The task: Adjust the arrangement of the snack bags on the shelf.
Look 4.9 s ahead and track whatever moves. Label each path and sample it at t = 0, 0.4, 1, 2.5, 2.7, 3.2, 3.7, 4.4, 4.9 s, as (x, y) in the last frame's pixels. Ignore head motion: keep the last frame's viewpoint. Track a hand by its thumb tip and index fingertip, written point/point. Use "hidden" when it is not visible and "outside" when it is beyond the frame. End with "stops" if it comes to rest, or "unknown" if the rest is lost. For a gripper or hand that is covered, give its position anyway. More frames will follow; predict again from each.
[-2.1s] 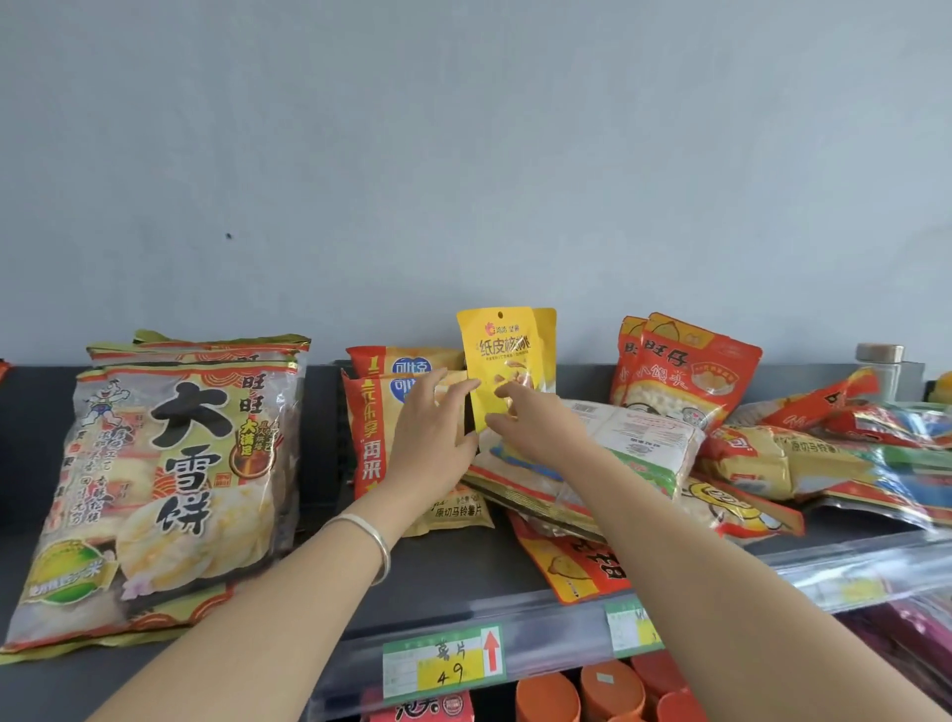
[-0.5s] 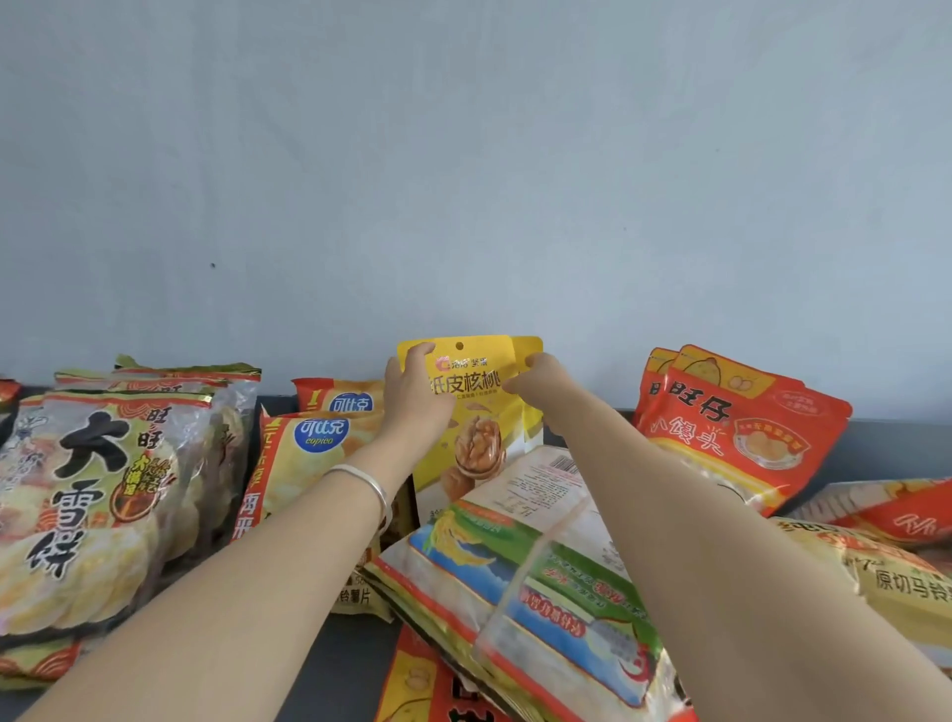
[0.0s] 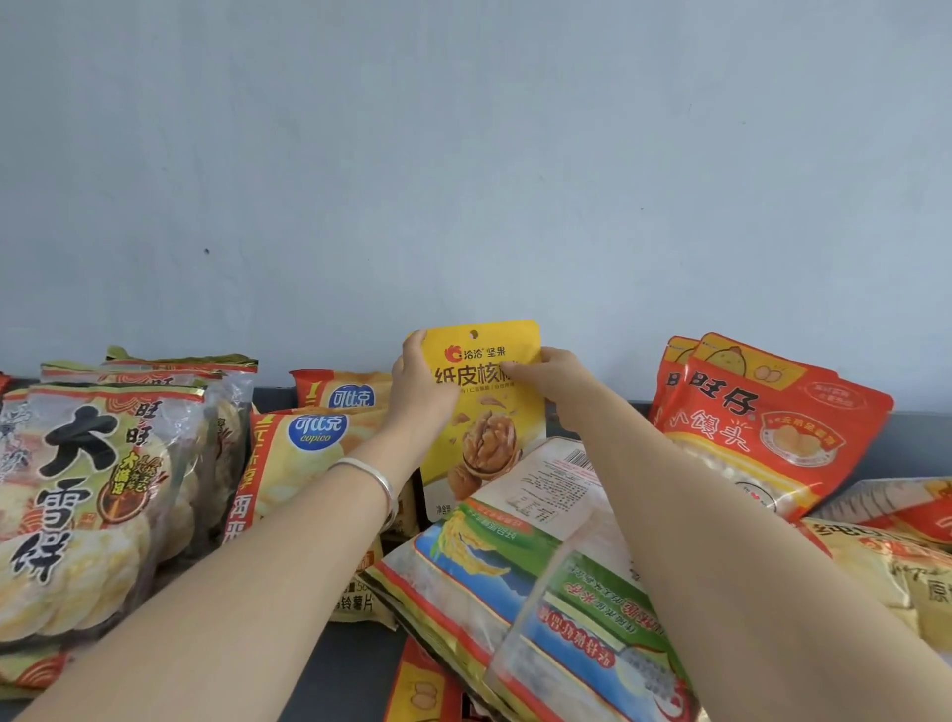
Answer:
yellow paper-shell walnut pouch: (482, 414) (506, 377) (495, 410) (278, 616) (278, 616) (278, 616) (477, 432) (446, 416) (446, 416)
large transparent rice cracker bag: (543, 588) (543, 588) (543, 588) (565, 564) (575, 553) (574, 452) (705, 355) (633, 431) (451, 396)
left hand: (446, 388)/(423, 328) (454, 391)/(424, 332) (504, 453)/(488, 402) outside/(631, 616) (588, 694)/(642, 584) (561, 405)/(519, 304) (565, 482)/(502, 401) (581, 499)/(531, 470) (349, 475)/(282, 411)
right hand: (499, 369)/(509, 369) (552, 339)/(548, 343) (558, 390)/(557, 378) (782, 596)/(686, 507) (779, 609)/(674, 515) (642, 469)/(704, 438) (779, 339)/(828, 366) (733, 384)/(713, 413) (489, 418)/(524, 393)

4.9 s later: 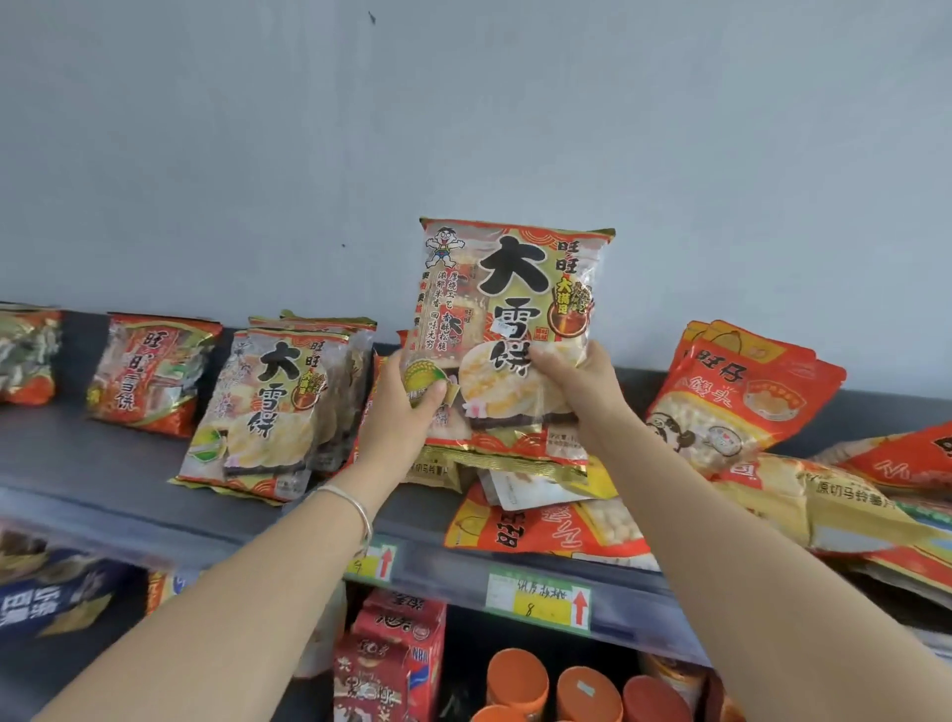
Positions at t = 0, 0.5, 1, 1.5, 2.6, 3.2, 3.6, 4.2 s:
large transparent rice cracker bag: (503, 342) (281, 354) (279, 416) (272, 430) stops
yellow herbal walnut pouch: hidden (524, 451) (524, 451) (524, 451) (542, 449) (531, 441) (602, 395) (573, 374)
left hand: (442, 374)/(406, 340) (208, 396)/(165, 361) (223, 440)/(185, 400) (293, 404)/(301, 377) (532, 445)/(537, 422) (531, 385)/(527, 353) (519, 343)/(530, 360) (504, 342)/(524, 346)
right hand: (522, 349)/(549, 342) (272, 366)/(316, 360) (257, 418)/(322, 396) (309, 390)/(334, 363) (577, 452)/(562, 429) (563, 421)/(560, 430) (636, 366)/(623, 368) (620, 342)/(612, 333)

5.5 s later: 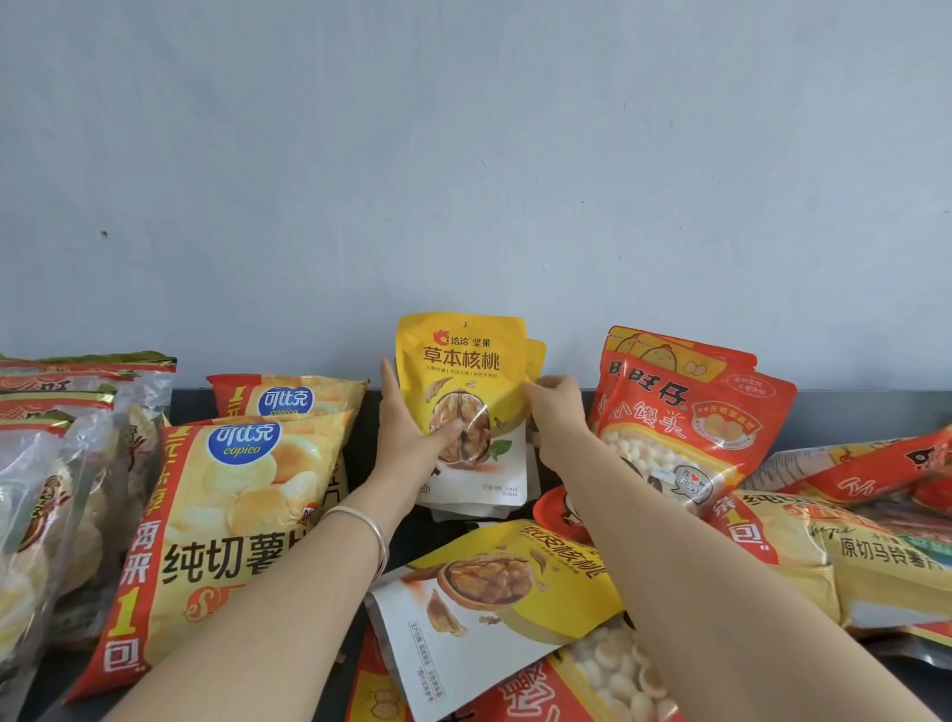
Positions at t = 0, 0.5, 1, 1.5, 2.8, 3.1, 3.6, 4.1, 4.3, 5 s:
yellow paper-shell walnut pouch: (531, 390) (522, 401) (539, 395) (522, 418) stops
yellow herbal walnut pouch: (466, 409) (464, 437) (471, 434) (467, 417) (457, 443) (435, 444) stops
yellow paper-shell walnut pouch: (494, 598) (494, 598) (494, 598) (494, 598) (494, 598) (494, 598) (494, 598) (508, 630) (511, 630) (535, 574)
left hand: (462, 421)/(387, 354) (467, 470)/(406, 414) (469, 475)/(425, 425) (452, 458)/(416, 407) (446, 494)/(377, 417) (446, 506)/(402, 440) (505, 571)/(489, 532) (551, 693)/(509, 611) outside/(520, 596) (467, 573)/(463, 622)
right hand: (525, 390)/(535, 385) (486, 471)/(546, 410) (512, 482)/(542, 417) (511, 512)/(530, 525) (499, 523)/(510, 523) (504, 535)/(499, 531) (517, 575)/(504, 560) (508, 601)/(504, 578) (539, 616)/(534, 590) outside/(526, 628)

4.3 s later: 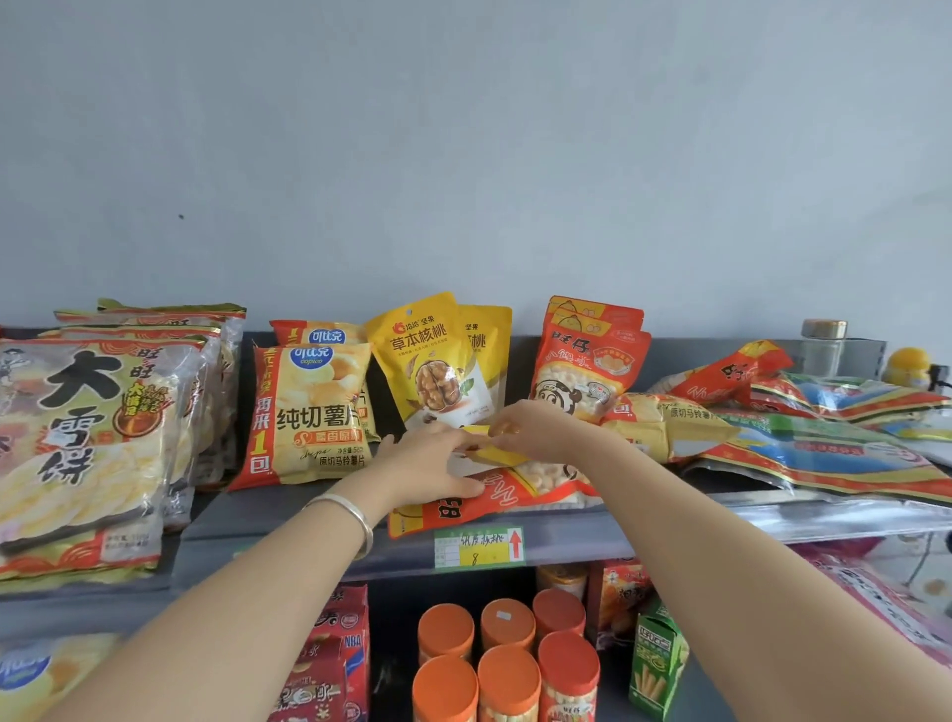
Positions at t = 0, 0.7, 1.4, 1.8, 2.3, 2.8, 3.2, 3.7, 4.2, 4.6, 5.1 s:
yellow paper-shell walnut pouch: (476, 450) (491, 419) (483, 441) (414, 466) stops
bunch of red mini biscuit pouches: (585, 369) (585, 369) (585, 369) (585, 369) (575, 377) (570, 386) (553, 372) (567, 366) (585, 371) (590, 366) (595, 356)
left hand: (487, 482)/(482, 435) (452, 413)/(450, 440) (480, 455)/(489, 423) (570, 415)/(559, 416) (576, 362)/(562, 338) (562, 348)/(547, 352) (554, 334)/(545, 344) (565, 332)/(536, 330) (576, 342)/(543, 334) (577, 342)/(556, 330) (638, 370)/(628, 365)
right hand: (490, 436)/(489, 433) (511, 494)/(484, 449) (509, 515)/(489, 463) (579, 431)/(559, 434) (634, 350)/(644, 345) (622, 347)/(613, 354) (602, 337)/(589, 324) (612, 329)/(600, 314) (605, 340)/(612, 334) (636, 352)/(639, 356) (638, 379)/(641, 387)

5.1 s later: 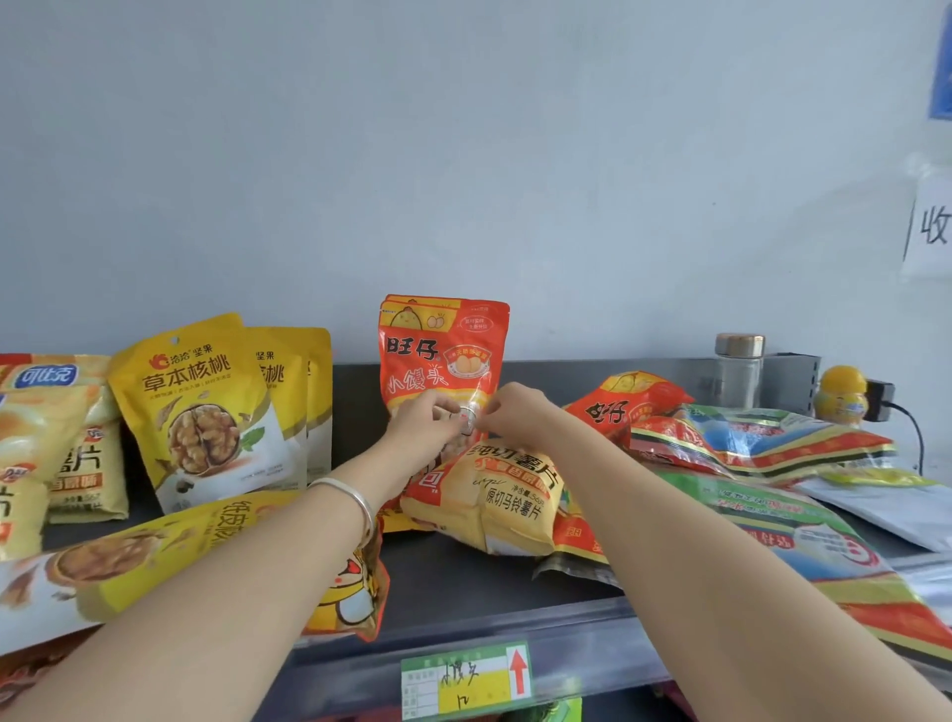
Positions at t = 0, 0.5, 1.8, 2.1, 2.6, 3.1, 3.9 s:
red mini biscuit pouch: (617, 408) (617, 408) (560, 379) (542, 376) (528, 367) stops
red rice cracker bag: (672, 442) (672, 442) (672, 442) (672, 442) (672, 442) (672, 442) (667, 384)
left hand: (466, 410)/(460, 403) (489, 442)/(489, 426) (554, 387)/(534, 371) (536, 378)/(507, 373) (507, 398)/(499, 395) (562, 422)/(557, 413) (589, 420)/(538, 338)
right hand: (478, 420)/(484, 431) (524, 395)/(512, 392) (557, 322)/(549, 307) (554, 357)/(555, 333) (526, 425)/(523, 404) (579, 428)/(578, 384) (637, 249)/(639, 267)

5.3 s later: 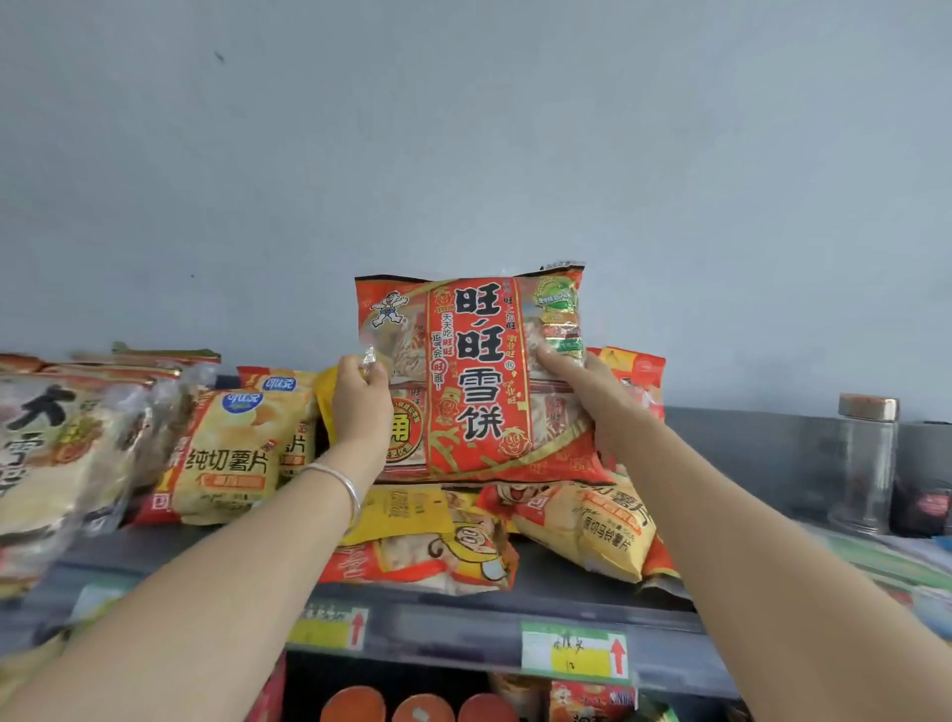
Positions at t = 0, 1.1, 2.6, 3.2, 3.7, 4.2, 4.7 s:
red rice cracker bag: (476, 380) outside outside outside outside hidden hidden
left hand: (373, 358)/(369, 358) outside outside outside outside (201, 496)/(235, 466) (454, 491)/(477, 459)
right hand: (530, 348)/(535, 363) outside outside outside outside (249, 508)/(290, 484) (474, 486)/(502, 466)

